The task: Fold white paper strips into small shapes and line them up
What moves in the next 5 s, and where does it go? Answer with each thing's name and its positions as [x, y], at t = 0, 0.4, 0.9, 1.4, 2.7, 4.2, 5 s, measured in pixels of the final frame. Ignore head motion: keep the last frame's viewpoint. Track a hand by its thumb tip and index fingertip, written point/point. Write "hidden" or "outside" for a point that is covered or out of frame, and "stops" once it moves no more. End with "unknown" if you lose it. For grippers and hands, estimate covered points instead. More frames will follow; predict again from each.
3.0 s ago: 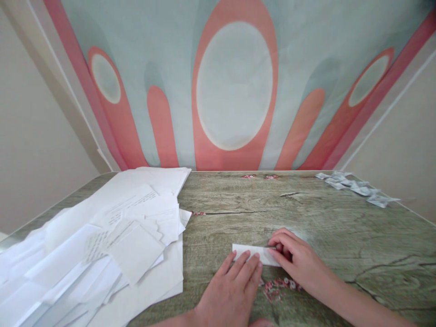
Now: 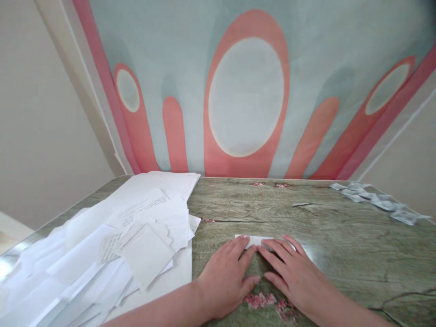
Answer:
small white folded paper: [258, 242] [258, 242] [259, 243] [261, 244] [257, 244] [258, 247] [261, 271]
left hand: [260, 280]/[258, 250] [261, 279]/[258, 250] [265, 282]/[259, 251] [266, 283]/[259, 251] [251, 268]/[243, 251] [240, 253]/[242, 251] [249, 262]/[249, 265]
right hand: [266, 273]/[257, 252] [266, 272]/[258, 252] [265, 272]/[257, 251] [275, 268]/[275, 254] [278, 263]/[264, 252] [274, 253]/[267, 237] [281, 288]/[265, 265]

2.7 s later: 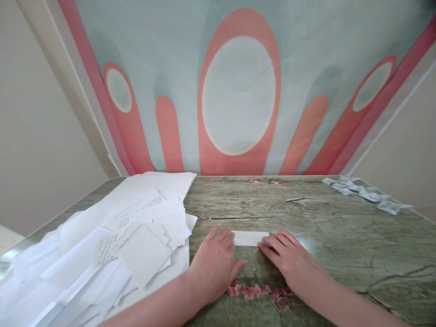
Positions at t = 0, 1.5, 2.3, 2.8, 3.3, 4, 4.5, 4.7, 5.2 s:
small white folded paper: [252, 239] [253, 241] [256, 263] [255, 263] [255, 254] [252, 244] stops
left hand: [247, 262]/[239, 246] [236, 248]/[238, 246] [244, 256]/[244, 259] [245, 256]/[248, 260] [247, 266]/[250, 262] [246, 246]/[239, 257] [244, 248]/[243, 237] [246, 252]/[253, 237] [249, 259]/[256, 254]
right hand: [272, 256]/[259, 246] [269, 246]/[261, 231] [274, 278]/[259, 258] [266, 261]/[259, 260] [273, 258]/[259, 259] [266, 247]/[275, 260] [264, 241]/[270, 253] stops

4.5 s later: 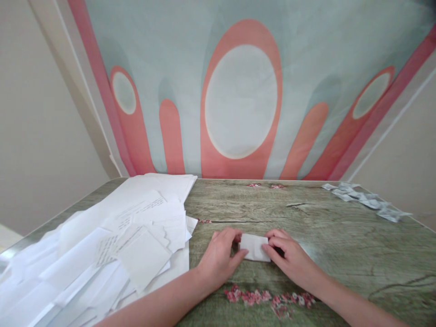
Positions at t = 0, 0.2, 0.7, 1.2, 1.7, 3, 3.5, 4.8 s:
left hand: [245, 252]/[244, 241] [246, 257]/[253, 241] [250, 263]/[257, 259] [248, 266]/[256, 260] [248, 266]/[256, 260] [252, 267]/[254, 258] [252, 267]/[255, 257] [254, 271]/[254, 257]
right hand: [265, 246]/[271, 258] [265, 246]/[271, 258] [263, 246]/[269, 257] [265, 245]/[264, 247] [269, 255]/[260, 255] [268, 263]/[259, 248] [267, 266]/[257, 252] [261, 279]/[253, 261]

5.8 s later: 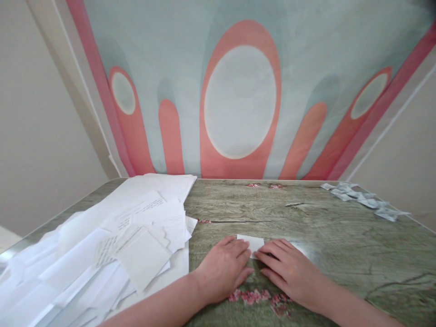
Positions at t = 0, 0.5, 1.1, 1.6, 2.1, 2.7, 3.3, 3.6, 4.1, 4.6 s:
left hand: [254, 273]/[254, 255] [252, 279]/[256, 259] [246, 275]/[241, 257] [244, 268]/[239, 260] [247, 263]/[246, 263] [251, 265]/[249, 258] [249, 273]/[251, 258] [249, 273]/[250, 258] [250, 276]/[254, 254] [251, 277]/[253, 254]
right hand: [264, 270]/[255, 260] [263, 272]/[255, 259] [263, 271]/[255, 259] [269, 262]/[260, 263] [269, 261]/[257, 259] [264, 254]/[259, 258] [260, 249]/[261, 255] [258, 246]/[262, 252] [258, 245]/[262, 251] [259, 245]/[260, 248]

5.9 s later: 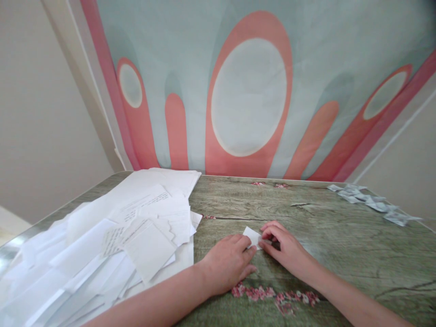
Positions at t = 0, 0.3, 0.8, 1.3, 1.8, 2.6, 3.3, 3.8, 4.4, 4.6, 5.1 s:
left hand: [256, 272]/[257, 252] [259, 271]/[260, 252] [259, 272]/[261, 253] [259, 270]/[260, 253] [261, 275]/[258, 251] [250, 268]/[249, 253] [247, 253]/[249, 252] [248, 253]/[250, 250] [247, 254]/[246, 254] [248, 255]/[248, 257] [249, 254]/[250, 256]
right hand: [263, 243]/[264, 243] [265, 244]/[260, 243] [270, 254]/[259, 251] [276, 254]/[267, 249] [281, 252]/[267, 248] [268, 260]/[260, 251] [269, 262]/[256, 252] [271, 265]/[254, 254] [269, 266]/[253, 258] [272, 268]/[254, 259] [281, 273]/[255, 258]

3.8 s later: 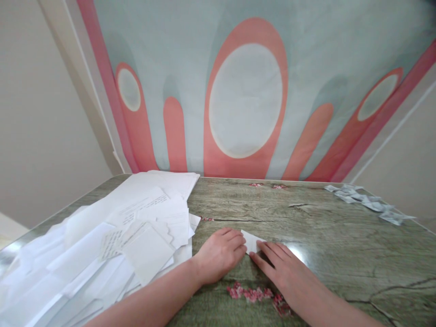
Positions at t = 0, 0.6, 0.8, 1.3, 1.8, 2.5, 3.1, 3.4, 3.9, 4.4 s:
left hand: [246, 254]/[248, 251] [245, 256]/[245, 256] [246, 257]/[246, 259] [247, 255]/[248, 257] [249, 247]/[248, 249] [247, 245]/[248, 246] [248, 246]/[250, 243] stops
right hand: [269, 266]/[253, 256] [267, 267]/[251, 259] [270, 269]/[252, 261] [279, 274]/[253, 260] [291, 283]/[254, 258] [288, 281]/[254, 261] [286, 281]/[254, 263] [286, 283]/[254, 261] [282, 279]/[253, 261] [278, 278]/[253, 261]

